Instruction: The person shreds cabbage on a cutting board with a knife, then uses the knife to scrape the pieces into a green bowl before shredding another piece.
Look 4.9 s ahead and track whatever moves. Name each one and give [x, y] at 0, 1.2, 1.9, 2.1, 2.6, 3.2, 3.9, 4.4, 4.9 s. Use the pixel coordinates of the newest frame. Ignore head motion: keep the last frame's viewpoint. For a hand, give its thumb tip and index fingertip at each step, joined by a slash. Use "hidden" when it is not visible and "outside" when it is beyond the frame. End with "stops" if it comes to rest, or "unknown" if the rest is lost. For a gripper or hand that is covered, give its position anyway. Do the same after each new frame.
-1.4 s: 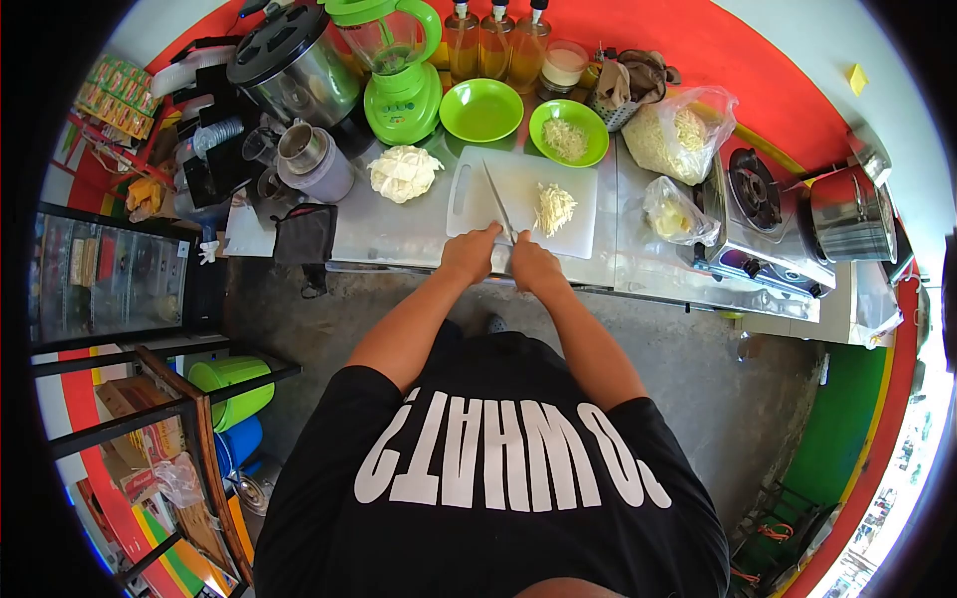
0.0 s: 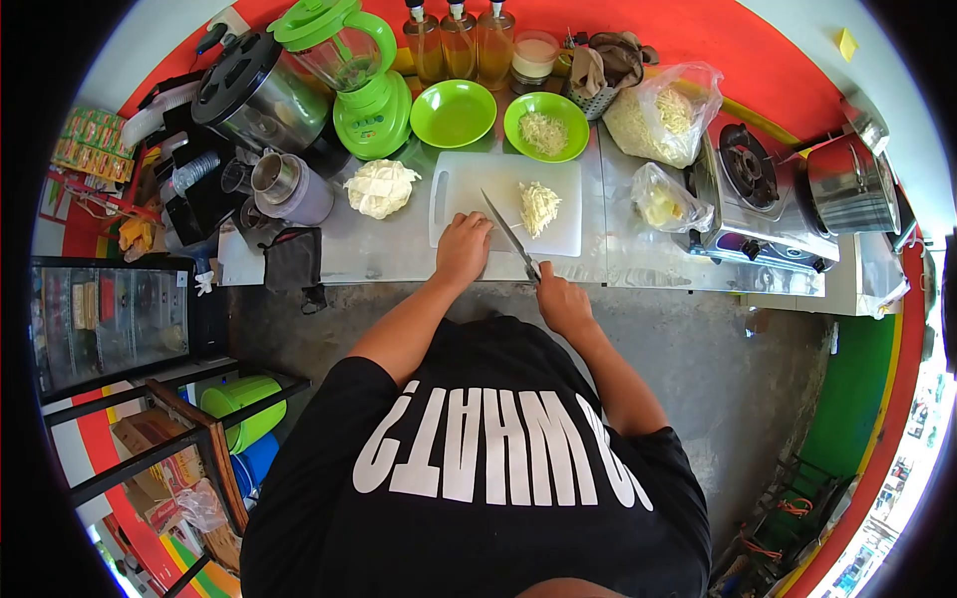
kitchen knife: [511, 238] [496, 220] [488, 216] [488, 223] [484, 219] [483, 216] [478, 213] stops
left hand: [486, 238]/[490, 228] [477, 260]/[496, 235] [474, 260]/[489, 237] [474, 260]/[489, 239] [475, 260]/[489, 239] [471, 257]/[487, 239] stops
right hand: [539, 288]/[548, 276] [526, 277]/[531, 258] [513, 269]/[522, 252] [511, 275]/[519, 258] [507, 272]/[515, 253] [509, 280]/[516, 253] [504, 273]/[511, 246] stops

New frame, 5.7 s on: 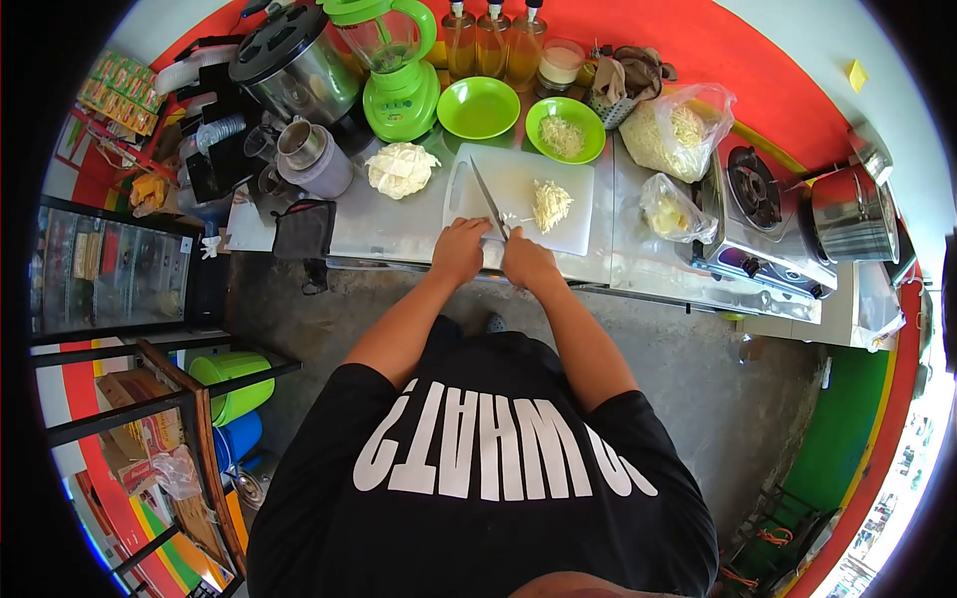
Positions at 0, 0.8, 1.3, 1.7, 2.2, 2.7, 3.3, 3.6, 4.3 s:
kitchen knife: [490, 202] [512, 236] [546, 221] [514, 200] [469, 170] [476, 191] [539, 230] [543, 230] [514, 198]
cabbage leaf piece: hidden hidden hidden hidden [380, 153] [429, 160] [476, 187] [492, 193] [499, 206]
left hand: [473, 244]/[488, 227] [452, 249]/[461, 232] [449, 241]/[456, 237] [406, 188]/[408, 167] [387, 176]/[389, 157] [412, 178]/[409, 167] [459, 207]/[471, 187] [483, 217]/[488, 197] [485, 225]/[501, 208]
right hand: [517, 260]/[522, 241] [542, 272]/[548, 264] [563, 261]/[571, 259] [536, 224]/[543, 210] [486, 184]/[493, 188] [478, 234]/[492, 232] [545, 287]/[553, 277] [561, 277]/[568, 262] [534, 243]/[541, 234]

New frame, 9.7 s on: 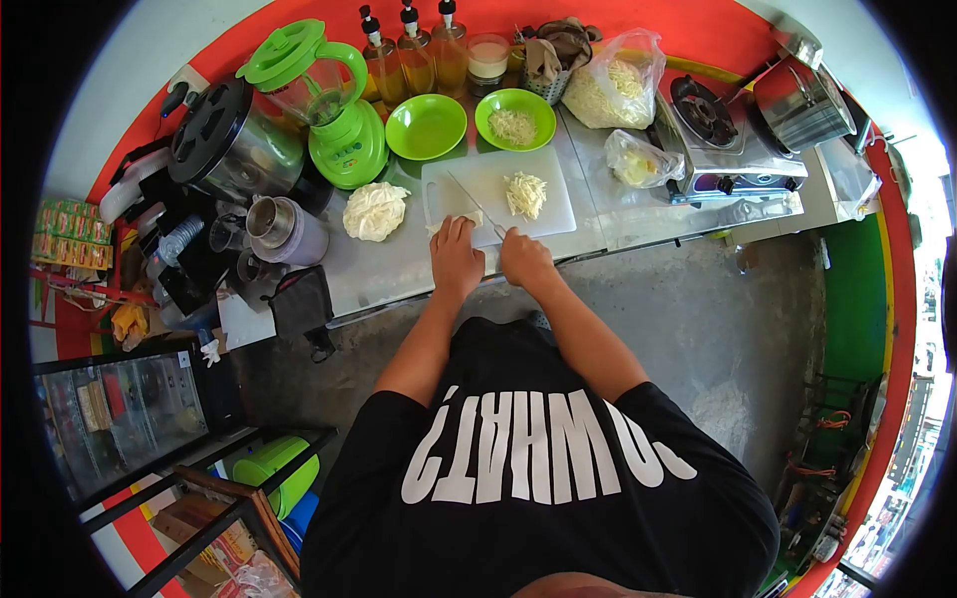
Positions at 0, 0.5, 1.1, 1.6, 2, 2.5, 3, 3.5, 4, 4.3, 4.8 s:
right hand: [507, 251]/[515, 246] [504, 257]/[514, 250] [488, 246]/[504, 244] [487, 247]/[502, 244] [487, 249]/[501, 248] [489, 252]/[507, 249] [497, 256]/[511, 248] [499, 272]/[507, 258] stops

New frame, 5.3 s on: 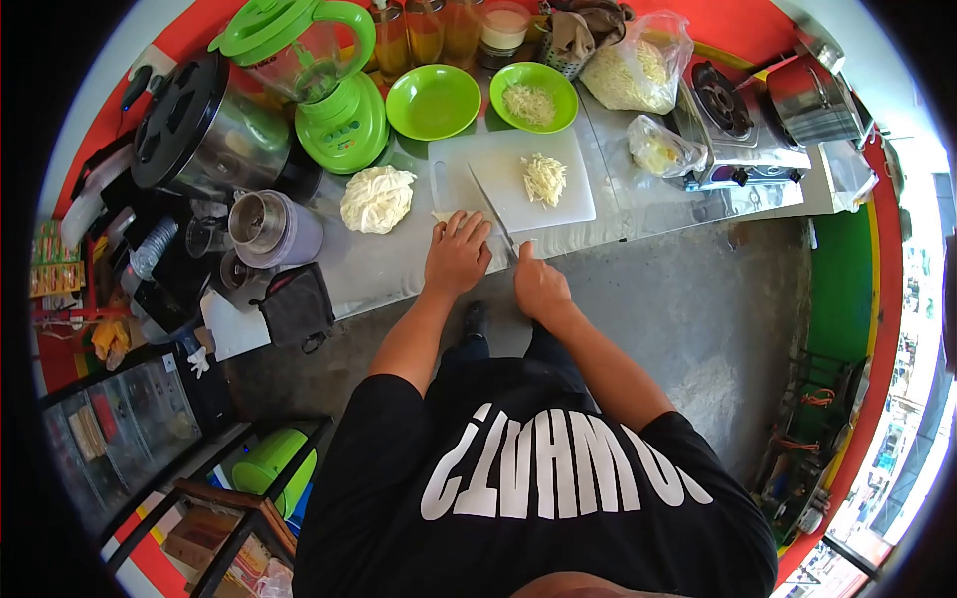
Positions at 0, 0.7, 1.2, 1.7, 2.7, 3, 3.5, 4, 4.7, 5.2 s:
kitchen knife: [495, 215] [488, 200] [484, 195] [483, 194] [483, 210] [479, 197] [481, 202] [481, 211] [477, 199] [479, 208]
cabbage leaf piece: [453, 215] [452, 214] [457, 214] [461, 214] [463, 214] [461, 213] [459, 215] [461, 215] [473, 215] [470, 215]
right hand: [524, 273]/[530, 252] [514, 264]/[521, 250] [509, 254]/[517, 237] [513, 248]/[520, 232] [506, 264]/[514, 253] [503, 250]/[512, 238] [500, 257]/[509, 246] [497, 266]/[508, 254] [501, 258]/[508, 245] [498, 265]/[505, 253]

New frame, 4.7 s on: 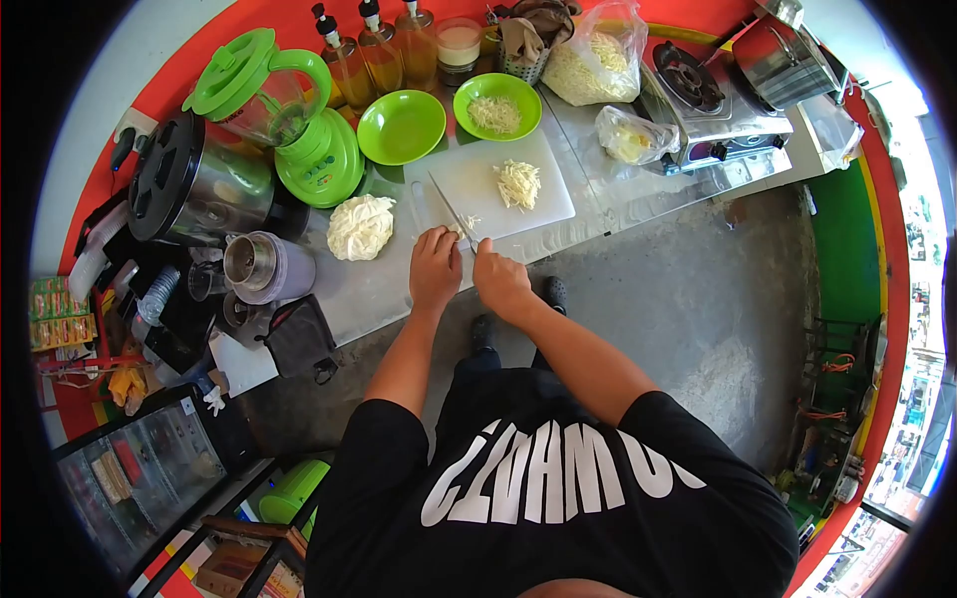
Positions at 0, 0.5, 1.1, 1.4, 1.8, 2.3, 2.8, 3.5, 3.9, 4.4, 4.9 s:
kitchen knife: [455, 214] [458, 223] [450, 223] [451, 228] [451, 229] [445, 223] [488, 212] [519, 210] [513, 232] [491, 222] [472, 223]
left hand: [456, 246]/[456, 237] [455, 245]/[454, 238] [454, 245]/[452, 237] [450, 247]/[451, 238] [446, 246]/[449, 237] [447, 245]/[448, 236] [451, 244]/[447, 235] [461, 252]/[458, 237] [458, 253]/[454, 243] [455, 266]/[458, 232] [453, 267]/[453, 232]
right hand: [486, 268]/[490, 255] [484, 276]/[489, 263] [482, 271]/[487, 255] [482, 280]/[486, 265] [479, 274]/[484, 260] [479, 271]/[482, 253] [521, 260]/[526, 245] [547, 252]/[554, 239] [550, 266]/[553, 254] [527, 257]/[537, 247] [512, 267]/[514, 256]

